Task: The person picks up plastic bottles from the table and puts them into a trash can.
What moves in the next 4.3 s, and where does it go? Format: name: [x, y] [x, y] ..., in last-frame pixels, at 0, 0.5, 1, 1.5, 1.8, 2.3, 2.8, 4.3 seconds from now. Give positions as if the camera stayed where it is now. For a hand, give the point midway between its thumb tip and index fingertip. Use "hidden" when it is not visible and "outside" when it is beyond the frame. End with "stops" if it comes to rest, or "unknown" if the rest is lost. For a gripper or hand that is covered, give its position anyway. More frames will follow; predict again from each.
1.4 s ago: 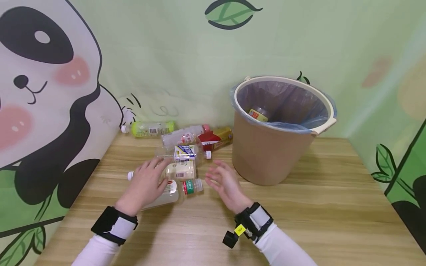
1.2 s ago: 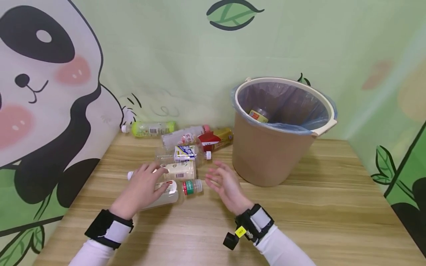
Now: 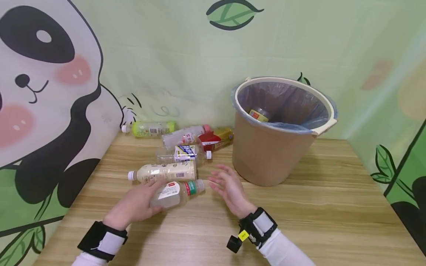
clear bottle with green neck label: [172, 194] [182, 182] [202, 173] [211, 174] [212, 173] [216, 154] [241, 96] [259, 110]
left hand: [168, 189] [177, 179] [196, 168] [204, 167] [201, 165] [199, 161] [200, 161] [202, 163]
right hand: [215, 166] [224, 164] [215, 163] [213, 160] [213, 159] [215, 141] [242, 91] [267, 91]

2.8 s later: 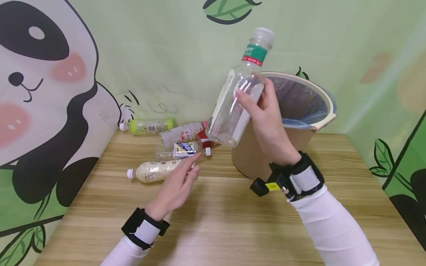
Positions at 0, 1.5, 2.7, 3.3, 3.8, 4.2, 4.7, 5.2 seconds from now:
clear bottle with green neck label: [240, 92] [258, 106] stops
cream-colored bottle with white cap: [160, 171] [160, 171] [160, 171] [170, 167] [170, 168] [176, 174] [181, 177] [181, 178]
left hand: [199, 158] [201, 160] [177, 164] [173, 166] [174, 170] [178, 173] [183, 176] [181, 176]
right hand: [240, 87] [265, 87] [217, 157] [212, 164] [213, 166] [214, 167] [219, 166] [224, 162]

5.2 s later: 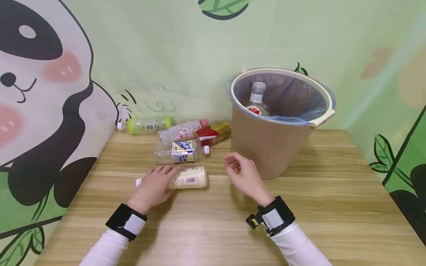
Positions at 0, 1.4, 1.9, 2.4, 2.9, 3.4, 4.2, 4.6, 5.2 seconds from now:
cream-colored bottle with white cap: [176, 178] [190, 165] [196, 164] [204, 165] [212, 168] [215, 164] [234, 105] [285, 62] [313, 60]
left hand: [179, 175] [191, 162] [193, 157] [201, 157] [204, 161] [201, 161] [203, 161] [217, 151] [246, 126]
right hand: [222, 161] [224, 160] [215, 160] [210, 160] [212, 162] [214, 160] [237, 107] [283, 70] [301, 67]

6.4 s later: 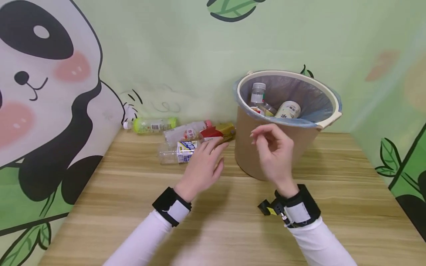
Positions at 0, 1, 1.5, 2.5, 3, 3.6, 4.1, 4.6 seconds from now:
clear bottle with blue and yellow label: [184, 152] [188, 152] [189, 153] [192, 163] [193, 165] [203, 167] [214, 166] [219, 167]
left hand: [222, 149] [187, 149] [188, 153] [196, 160] [195, 163] [200, 160] [208, 163] [208, 165]
right hand: [251, 133] [227, 155] [227, 157] [229, 158] [229, 160] [226, 162] [223, 158] [221, 160]

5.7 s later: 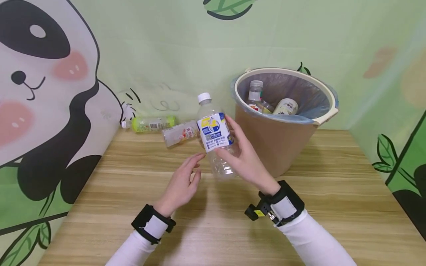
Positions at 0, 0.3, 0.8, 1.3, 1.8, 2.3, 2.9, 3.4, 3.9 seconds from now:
clear bottle with blue and yellow label: [216, 136] [230, 106] [289, 66] [307, 67] [277, 100] stops
left hand: [201, 160] [203, 162] [204, 163] [205, 164] [206, 164] [204, 165] [197, 161] [184, 152] [191, 142]
right hand: [218, 133] [233, 106] [290, 66] [302, 67] [289, 77] [279, 92] [251, 126] [233, 143] [226, 150]

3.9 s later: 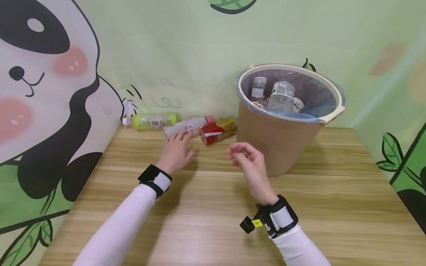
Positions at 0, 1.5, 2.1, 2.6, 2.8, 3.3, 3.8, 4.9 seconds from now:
red and gold labeled bottle: [219, 131] [209, 155] [216, 154] [212, 157] [212, 159] [208, 154] [205, 151] [220, 153]
pale bottle with pink cap: [188, 127] [192, 137] stops
left hand: [193, 140] [198, 161] [212, 151] [210, 156] [208, 157] [204, 153] [202, 145] [214, 149]
right hand: [228, 149] [231, 157] [236, 156] [236, 158] [236, 158] [236, 157] [234, 156] [229, 147]

